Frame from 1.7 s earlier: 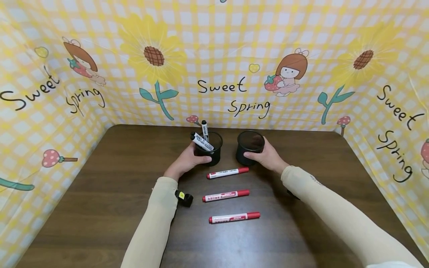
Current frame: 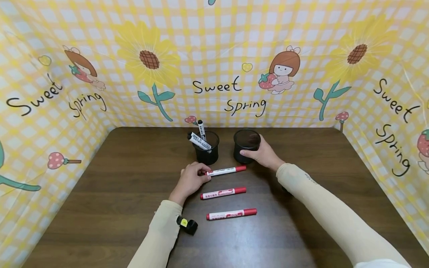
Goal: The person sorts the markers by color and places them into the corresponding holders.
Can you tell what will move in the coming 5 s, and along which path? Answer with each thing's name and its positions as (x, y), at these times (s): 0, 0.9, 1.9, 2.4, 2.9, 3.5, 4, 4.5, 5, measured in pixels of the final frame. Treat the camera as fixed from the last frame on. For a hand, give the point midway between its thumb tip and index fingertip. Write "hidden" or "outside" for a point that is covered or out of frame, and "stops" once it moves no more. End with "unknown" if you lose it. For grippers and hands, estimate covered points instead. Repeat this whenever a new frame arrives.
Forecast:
red-capped white marker: (226, 171) (225, 169) (219, 169) (225, 166) (228, 159) (226, 155) (228, 148) (235, 136) (241, 127)
left hand: (204, 174) (204, 165) (209, 156) (219, 147) (220, 140) (221, 138) (224, 137) (230, 123) (234, 114)

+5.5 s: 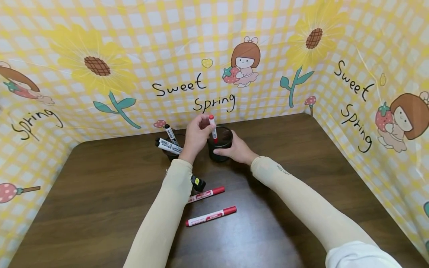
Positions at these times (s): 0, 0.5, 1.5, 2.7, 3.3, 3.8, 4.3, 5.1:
left hand: (207, 122) (209, 122) (212, 125) (211, 124) (202, 120) (178, 171) (179, 202) (180, 202)

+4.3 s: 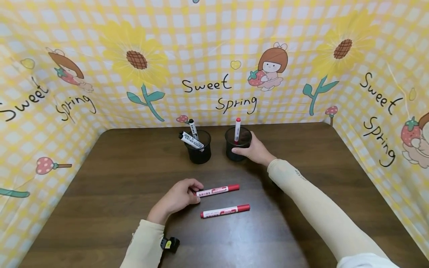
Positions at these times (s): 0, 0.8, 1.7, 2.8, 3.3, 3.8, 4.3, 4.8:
red-capped white marker: (217, 191) (218, 190) (218, 180) (218, 137) (222, 127) (228, 128) (230, 132) (230, 134)
left hand: (195, 193) (196, 193) (197, 175) (205, 126) (211, 114) (222, 114) (225, 119) (227, 123)

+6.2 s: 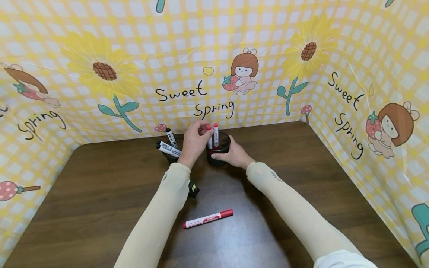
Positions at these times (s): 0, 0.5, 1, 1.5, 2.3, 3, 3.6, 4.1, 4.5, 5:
red-capped white marker: (208, 219) (208, 219) (208, 219) (208, 219) (209, 215) (207, 193) (208, 165) (206, 162) (205, 147) (202, 141)
left hand: (205, 127) (204, 126) (197, 156) (188, 224) (183, 216) (184, 190) (184, 165) (188, 153) (188, 141) (187, 134)

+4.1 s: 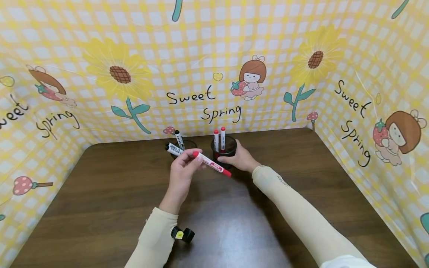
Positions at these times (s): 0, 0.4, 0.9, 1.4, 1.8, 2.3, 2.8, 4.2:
red-capped white marker: (212, 165) (212, 150) (210, 144) (215, 145) (216, 146) stops
left hand: (196, 154) (197, 143) (196, 136) (204, 136) (206, 137) (206, 136) (208, 137) (210, 135)

